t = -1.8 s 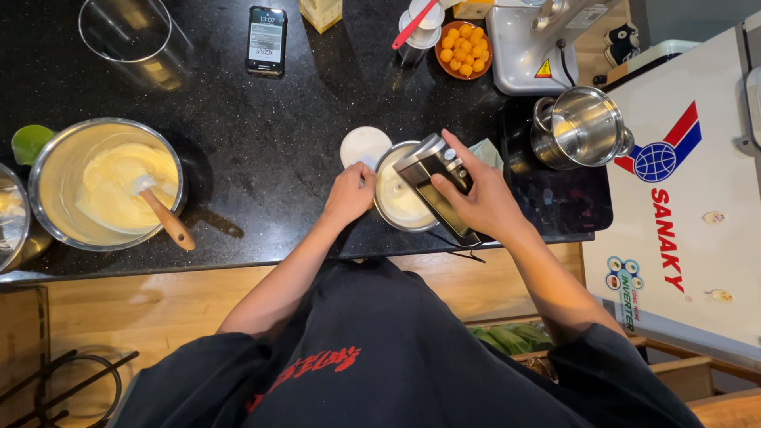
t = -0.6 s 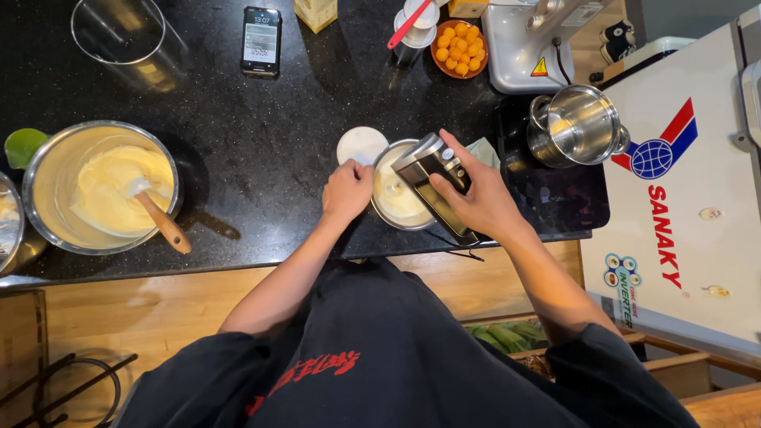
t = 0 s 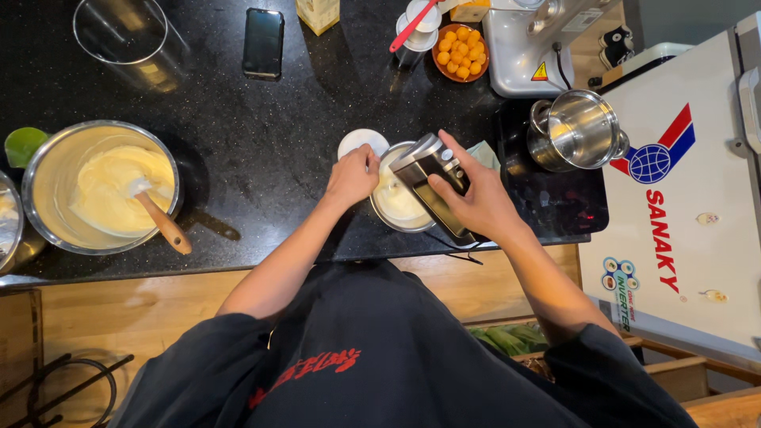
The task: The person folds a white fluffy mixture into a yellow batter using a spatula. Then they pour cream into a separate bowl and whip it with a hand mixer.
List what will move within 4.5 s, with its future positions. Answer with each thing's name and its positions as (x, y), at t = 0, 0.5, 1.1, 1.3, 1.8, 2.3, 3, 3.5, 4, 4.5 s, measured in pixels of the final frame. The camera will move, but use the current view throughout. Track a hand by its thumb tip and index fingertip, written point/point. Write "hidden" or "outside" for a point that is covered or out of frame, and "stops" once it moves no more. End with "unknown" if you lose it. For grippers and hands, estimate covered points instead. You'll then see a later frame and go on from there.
left hand: (377, 159)/(374, 168) (367, 178)/(366, 190) (384, 153)/(380, 161) (378, 158)/(373, 166) (371, 171)/(366, 184) (379, 158)/(376, 164) (370, 169)/(366, 181) (391, 140)/(382, 156) (377, 147)/(372, 158) (378, 159)/(377, 168)

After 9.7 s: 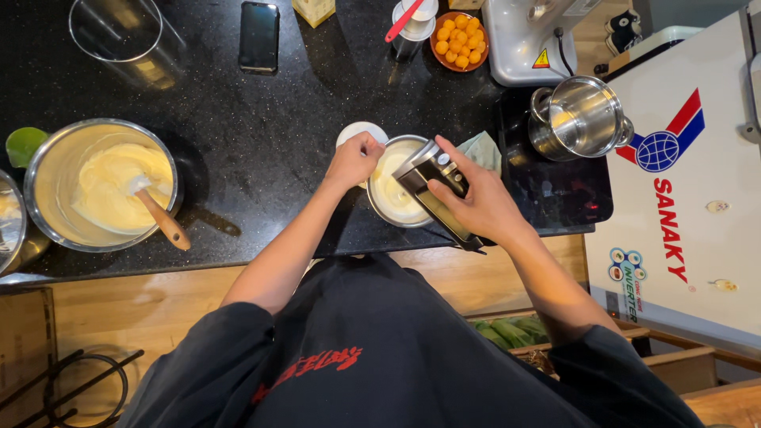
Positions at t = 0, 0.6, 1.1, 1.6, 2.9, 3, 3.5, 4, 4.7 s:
left hand: (384, 146)/(378, 152) (373, 160)/(371, 170) (377, 141)/(374, 153) (377, 152)/(375, 165) (375, 160)/(373, 177) (375, 155)/(372, 173) (387, 147)/(382, 149) (373, 160)/(370, 171) (387, 134)/(379, 146)

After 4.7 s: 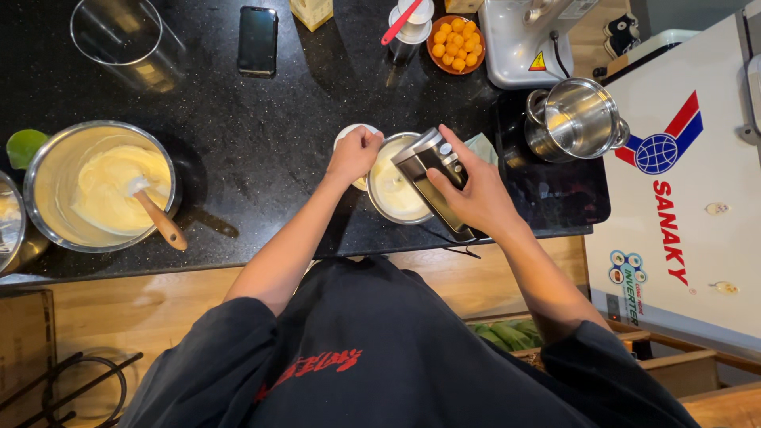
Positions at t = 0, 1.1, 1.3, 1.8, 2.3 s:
left hand: (383, 136)/(376, 148) (368, 153)/(368, 169) (369, 144)/(367, 162) (372, 140)/(377, 159) (369, 130)/(378, 158)

